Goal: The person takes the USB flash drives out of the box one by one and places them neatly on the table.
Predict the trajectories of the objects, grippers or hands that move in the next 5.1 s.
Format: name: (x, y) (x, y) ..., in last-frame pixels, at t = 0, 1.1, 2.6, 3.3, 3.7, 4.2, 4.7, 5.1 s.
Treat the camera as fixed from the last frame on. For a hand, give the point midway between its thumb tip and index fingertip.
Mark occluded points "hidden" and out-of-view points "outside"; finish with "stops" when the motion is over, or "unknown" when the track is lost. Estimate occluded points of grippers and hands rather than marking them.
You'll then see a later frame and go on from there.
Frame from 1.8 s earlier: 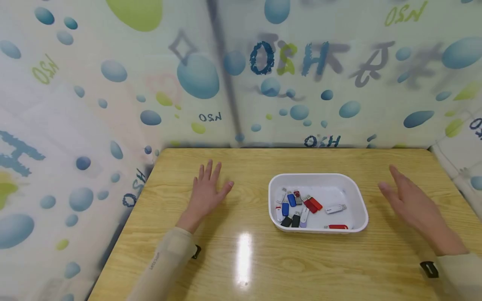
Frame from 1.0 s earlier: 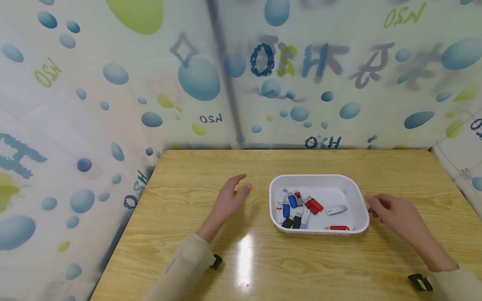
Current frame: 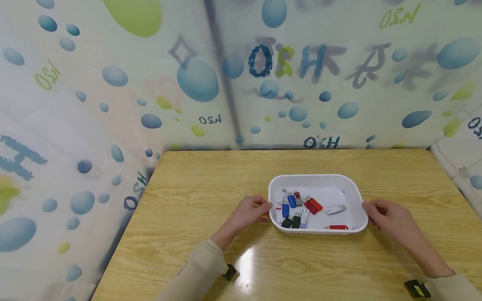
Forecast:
white plastic box: (318, 203) (305, 196) (298, 187) stops
red rectangular USB drive: (316, 203) (316, 203) (316, 203) (316, 203) (316, 203) (316, 203) (297, 186) (297, 184)
left hand: (268, 207) (259, 197) (253, 188) stops
right hand: (360, 209) (345, 202) (347, 181) (308, 180) (302, 183) (295, 186) stops

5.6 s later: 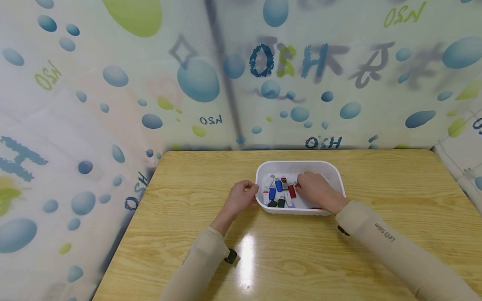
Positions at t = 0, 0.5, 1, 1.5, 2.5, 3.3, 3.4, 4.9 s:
red rectangular USB drive: (298, 186) (301, 180) (312, 175) (328, 176) (372, 184) (374, 200) (372, 202) (363, 210)
right hand: (295, 188) (296, 184) (306, 179) (321, 180) (361, 186) (366, 203) (363, 204) (357, 213)

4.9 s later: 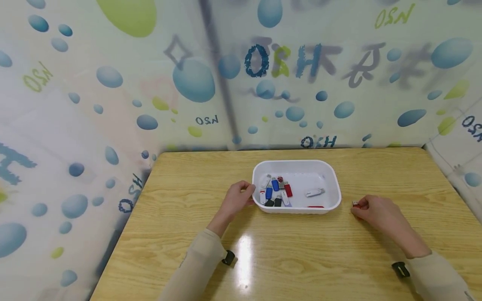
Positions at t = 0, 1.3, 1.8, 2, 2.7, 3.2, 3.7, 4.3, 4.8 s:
right hand: (352, 211) (354, 188) (340, 181) (334, 181) (309, 189) (298, 201) (299, 207) (301, 203) (304, 205)

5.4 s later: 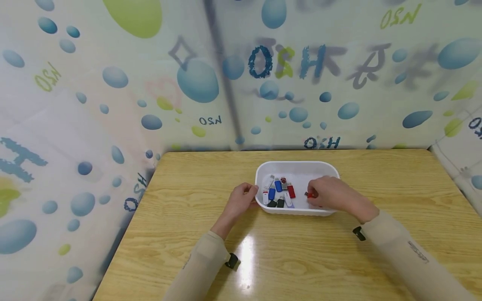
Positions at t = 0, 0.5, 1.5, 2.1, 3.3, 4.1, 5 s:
red rounded USB drive: (311, 196) (321, 185) (357, 186) (374, 191) (376, 209) (375, 213) (375, 214)
right hand: (305, 201) (312, 191) (347, 188) (365, 189) (369, 207) (370, 214) (370, 215)

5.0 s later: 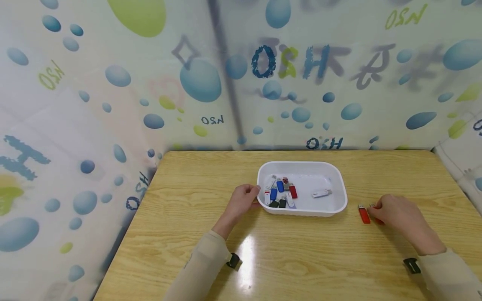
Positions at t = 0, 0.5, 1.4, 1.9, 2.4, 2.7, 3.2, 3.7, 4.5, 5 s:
right hand: (373, 217) (375, 199) (342, 181) (320, 186) (313, 192) (311, 193) (310, 189) (314, 193) (314, 190) (316, 188)

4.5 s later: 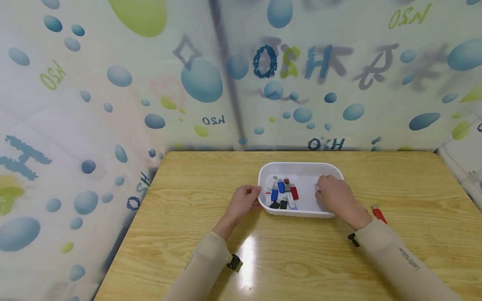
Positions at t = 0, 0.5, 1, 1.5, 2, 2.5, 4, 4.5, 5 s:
white USB drive: (319, 189) (323, 186) (333, 186) (356, 185) (384, 185) (399, 188) (393, 211) stops
right hand: (315, 191) (317, 189) (327, 188) (348, 185) (376, 185) (393, 190) (390, 212) (389, 217) (390, 219)

